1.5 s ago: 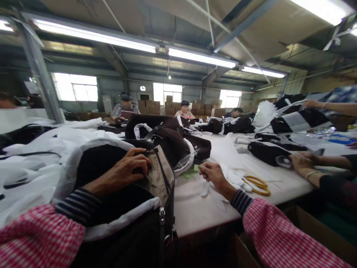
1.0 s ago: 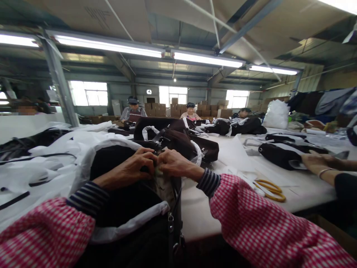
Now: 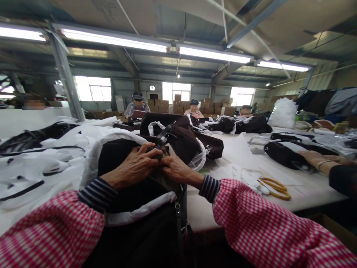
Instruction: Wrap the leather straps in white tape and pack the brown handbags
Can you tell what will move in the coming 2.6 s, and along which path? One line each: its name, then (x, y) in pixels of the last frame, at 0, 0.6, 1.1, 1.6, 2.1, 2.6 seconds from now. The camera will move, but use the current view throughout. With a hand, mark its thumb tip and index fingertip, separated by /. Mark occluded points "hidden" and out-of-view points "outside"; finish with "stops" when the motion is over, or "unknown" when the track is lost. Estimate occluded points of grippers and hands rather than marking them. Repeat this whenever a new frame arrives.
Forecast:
dark brown handbag with beige lining: (139, 208) (143, 208) (146, 183) (146, 184) (144, 188) (138, 191)
left hand: (155, 165)/(158, 168) (153, 165)/(163, 162) (155, 151)/(160, 149) (159, 154)/(160, 157) (159, 153)/(158, 156) (159, 155)/(157, 157)
right hand: (165, 169)/(163, 173) (171, 182)/(170, 180) (161, 154)/(160, 150) (163, 158)/(161, 155) (213, 163)/(211, 164) unknown

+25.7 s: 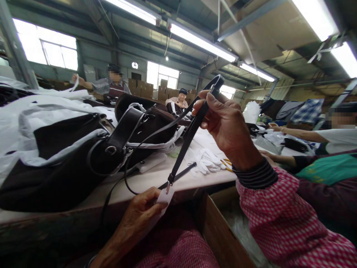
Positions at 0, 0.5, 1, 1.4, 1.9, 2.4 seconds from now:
thin dark leather shoulder strap: (192, 108) (193, 104) (190, 98) (184, 100) (184, 126) (179, 136)
white protective strap sleeve: (163, 203) (162, 213) (155, 229) (158, 213) (157, 200) (152, 216)
left hand: (167, 201)/(166, 207) (173, 207)/(172, 204) (164, 199)/(162, 213) (169, 180)/(170, 188) (169, 171)/(170, 180) (168, 180)/(169, 187)
right hand: (206, 93)/(202, 96) (203, 105)/(197, 106) (203, 112)/(195, 110) (191, 133)/(183, 129) (186, 141)/(174, 146) (173, 157)/(167, 169)

